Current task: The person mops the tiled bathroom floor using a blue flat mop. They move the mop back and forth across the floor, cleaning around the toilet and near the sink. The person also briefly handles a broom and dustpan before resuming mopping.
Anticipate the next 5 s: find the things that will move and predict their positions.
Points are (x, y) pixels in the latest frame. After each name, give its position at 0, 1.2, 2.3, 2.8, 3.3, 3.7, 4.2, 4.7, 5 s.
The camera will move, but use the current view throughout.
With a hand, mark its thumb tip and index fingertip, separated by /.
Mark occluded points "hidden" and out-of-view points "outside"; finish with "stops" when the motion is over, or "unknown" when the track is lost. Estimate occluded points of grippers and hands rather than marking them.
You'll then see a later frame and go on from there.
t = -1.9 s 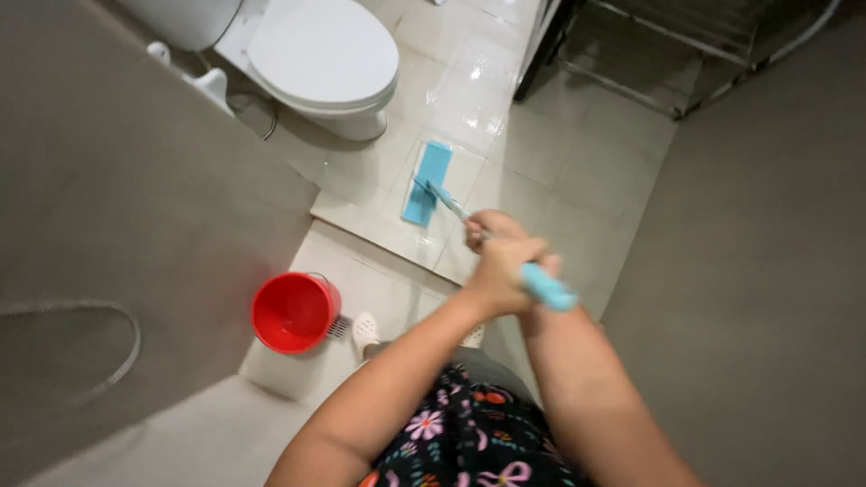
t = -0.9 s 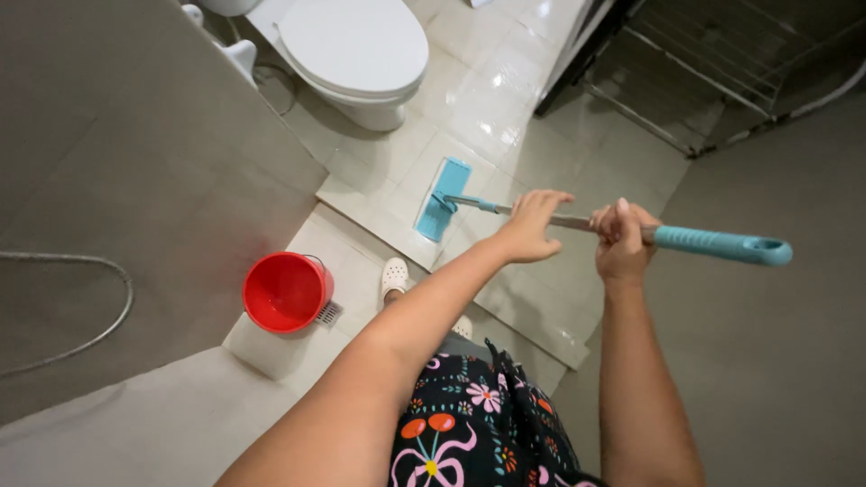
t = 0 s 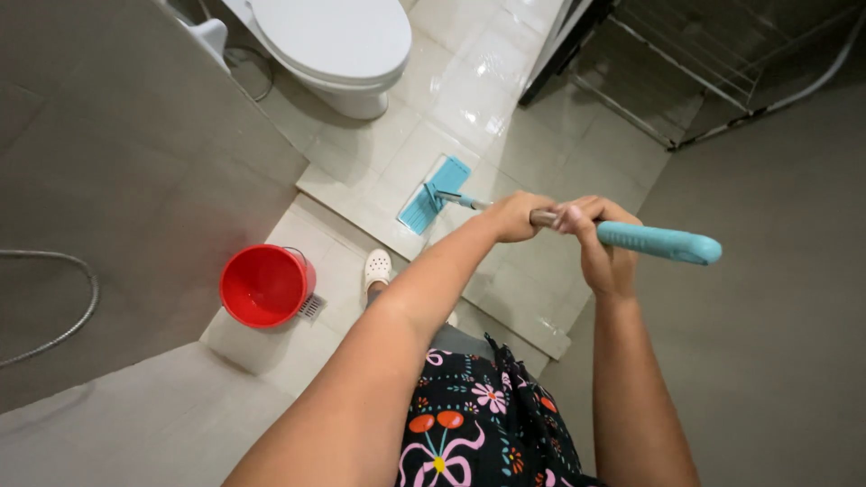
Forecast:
blue flat mop: (487, 207) (469, 215) (417, 191) (346, 146) (336, 159) (293, 144) (312, 146) (348, 164) (385, 184)
left hand: (544, 222)/(558, 212) (534, 243)/(530, 235) (469, 219)/(459, 223) (403, 184)/(404, 183) (402, 201)/(399, 201) (354, 188)/(347, 187) (353, 185)/(350, 184) (401, 194)/(398, 196) (449, 209)/(441, 208)
right hand: (578, 206)/(576, 224) (549, 220)/(557, 232) (466, 210)/(466, 233) (390, 157)/(396, 180) (403, 193)/(400, 210) (334, 184)/(338, 201) (314, 214)/(324, 205) (413, 212)/(411, 231) (487, 203)/(477, 223)

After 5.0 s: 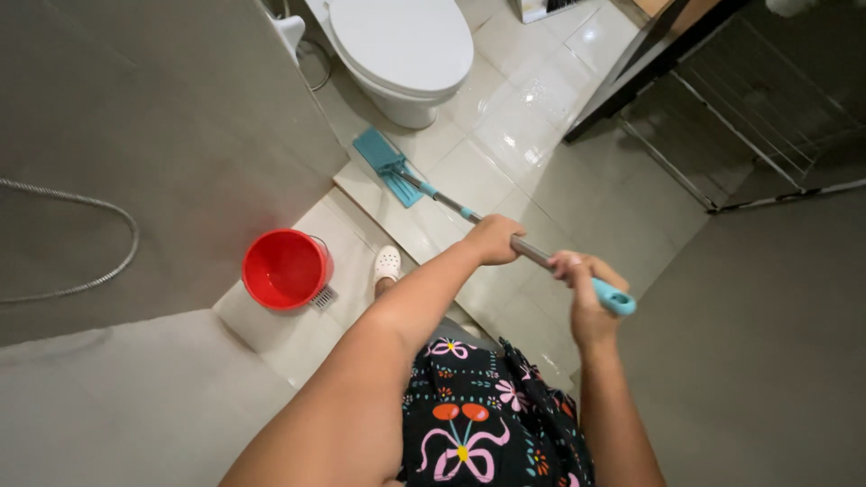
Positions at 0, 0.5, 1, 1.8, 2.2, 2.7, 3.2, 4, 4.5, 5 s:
blue flat mop: (467, 214) (474, 214) (379, 181) (328, 164) (366, 176) (478, 219) (512, 235) (342, 151) (312, 135) (436, 223)
left hand: (520, 247)/(512, 244) (528, 248)/(524, 242) (431, 215)/(428, 217) (383, 202)/(374, 204) (423, 212)/(412, 214) (531, 255)/(525, 251) (562, 274)/(558, 270) (389, 199)/(384, 198) (361, 188)/(356, 186) (483, 261)/(477, 256)
right hand: (575, 257)/(560, 274) (598, 265)/(596, 288) (454, 236)/(450, 259) (373, 222)/(369, 245) (411, 237)/(415, 260) (584, 280)/(577, 306) (639, 312)/(637, 333) (361, 227)/(364, 243) (319, 212)/(322, 227) (490, 321)/(489, 337)

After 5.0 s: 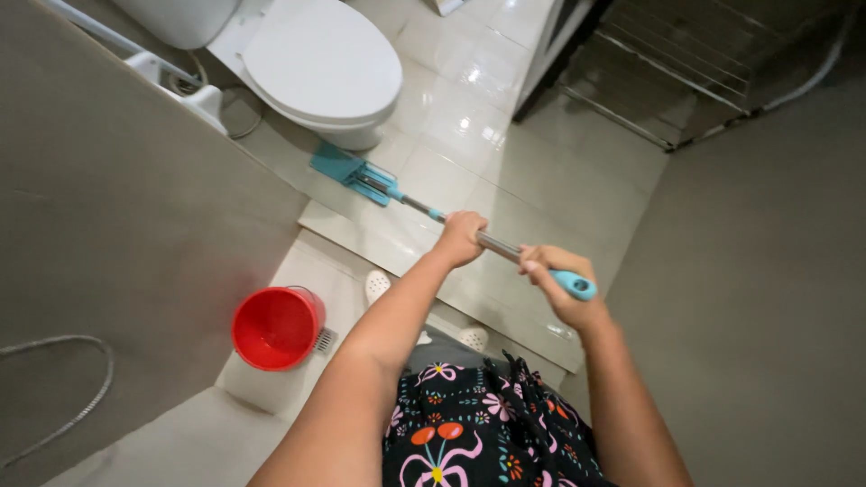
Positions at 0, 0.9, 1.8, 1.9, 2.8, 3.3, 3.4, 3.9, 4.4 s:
blue flat mop: (437, 216) (515, 264) (510, 199) (515, 190) (453, 124) (487, 202) (502, 221) (506, 244) (389, 133)
left hand: (486, 238)/(480, 236) (519, 315)/(522, 301) (492, 251)/(498, 246) (496, 242)/(502, 240) (448, 172)/(450, 168) (489, 249)/(492, 242) (507, 272)/(508, 258) (520, 284)/(516, 277) (407, 181)/(402, 176)
right hand: (528, 266)/(533, 280) (581, 373)/(554, 373) (515, 279)/(508, 283) (526, 266)/(517, 269) (472, 189)/(470, 195) (519, 293)/(511, 299) (548, 313)/(537, 314) (591, 335)/(572, 339) (401, 215)/(397, 219)

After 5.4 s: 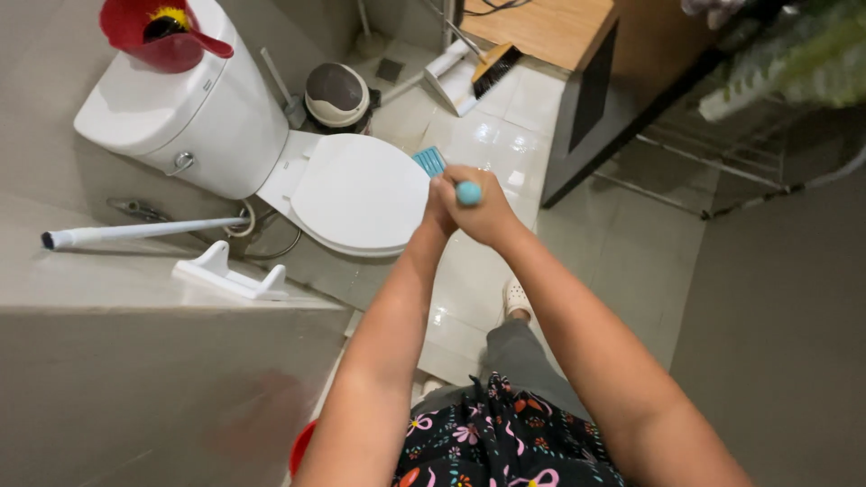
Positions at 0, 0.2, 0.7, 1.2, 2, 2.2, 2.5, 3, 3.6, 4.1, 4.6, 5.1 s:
blue flat mop: (447, 183) (470, 168) (493, 74) (441, 15) outside outside outside outside outside outside outside outside
yellow broom with black bristles: (464, 38) (464, 38) (464, 38) (464, 38) (464, 38) (464, 38) (464, 38) (464, 38) outside outside outside outside
white long-handled dustpan: (453, 74) (453, 74) (453, 74) (453, 74) (453, 74) (453, 74) (453, 74) (435, 76) (444, 74) (457, 42) outside outside
left hand: (472, 185)/(472, 185) (480, 157)/(476, 150) (501, 54)/(489, 61) (450, 6)/(444, 16) outside outside outside outside outside outside outside outside
right hand: (437, 183)/(446, 194) (444, 149)/(462, 163) (473, 31)/(489, 52) outside outside outside outside (433, 6)/outside (440, 0)/outside outside outside outside

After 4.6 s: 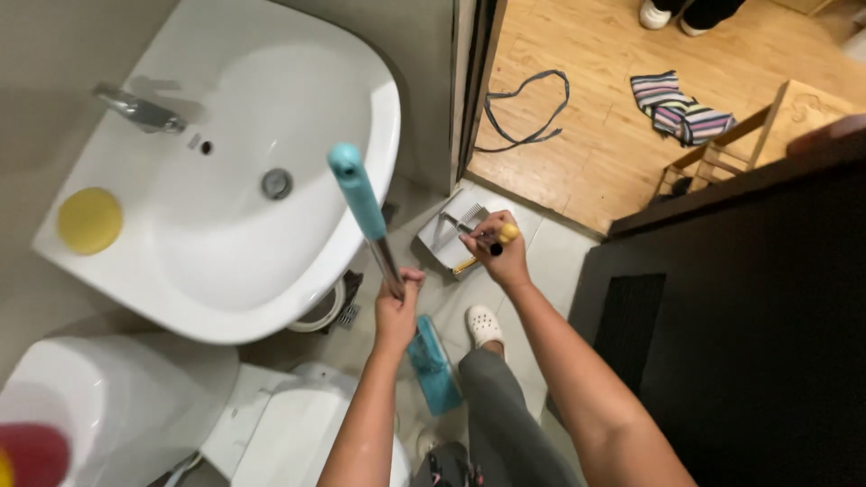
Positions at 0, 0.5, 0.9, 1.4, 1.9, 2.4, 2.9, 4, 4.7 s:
blue flat mop: (391, 273) (353, 362) (312, 410) (292, 478) (397, 453) (479, 433) (482, 419) (493, 444) (486, 447)
yellow broom with black bristles: (498, 242) (482, 298) (469, 286) (528, 350) (588, 362) (614, 372) (629, 357) (637, 360) (645, 267)
white long-handled dustpan: (455, 230) (446, 277) (452, 335) (478, 402) (525, 388) (577, 381) (589, 373) (619, 420) (619, 420)
left hand: (413, 280)/(414, 278) (378, 364)/(377, 360) (334, 410)/(337, 408) (318, 472)/(318, 465) (416, 454)/(420, 443) (495, 431)/(500, 420) (499, 421)/(505, 413) (510, 444)/(516, 432) (504, 448)/(510, 436)
right hand: (462, 238)/(478, 235) (454, 296)/(462, 283) (477, 268)/(493, 273) (597, 326)/(604, 330) (694, 377)/(697, 381) (691, 390)/(691, 390) (713, 388)/(705, 389) (678, 372)/(691, 378) (666, 349)/(669, 323)

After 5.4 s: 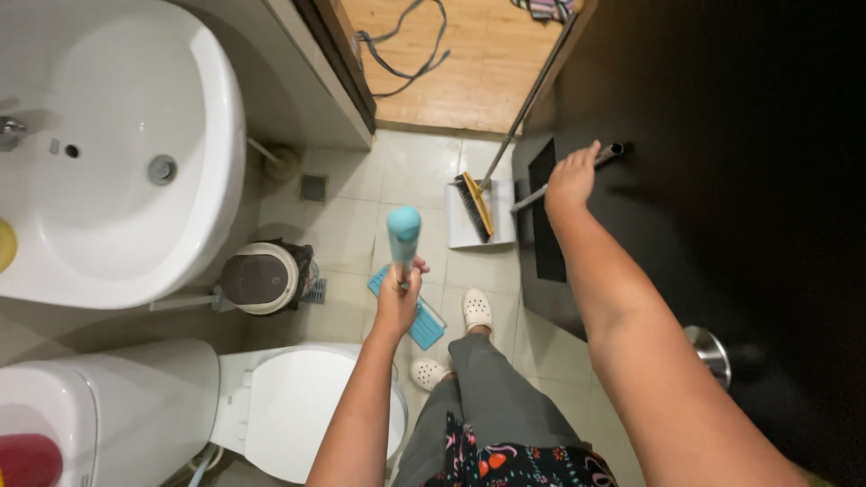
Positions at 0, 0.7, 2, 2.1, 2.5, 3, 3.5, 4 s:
blue flat mop: (403, 277) (403, 268) (391, 186) (392, 185) (392, 185) (394, 180) (408, 179) (413, 177)
yellow broom with black bristles: (530, 97) (530, 97) (530, 97) (530, 97) (468, 142) (481, 156) (494, 137) (488, 133)
left hand: (417, 271)/(420, 263) (418, 265)/(418, 256) (402, 193)/(399, 198) (403, 192)/(398, 193) (401, 186)/(398, 191) (404, 173)/(400, 169) (417, 183)/(413, 181) (420, 180)/(415, 179)
right hand: (561, 175)/(570, 157) (570, 175)/(579, 160) (462, 233)/(460, 226) (455, 234)/(455, 223) (456, 215)/(457, 210) (469, 200)/(478, 194) (465, 190)/(483, 183) (465, 182)/(471, 173)

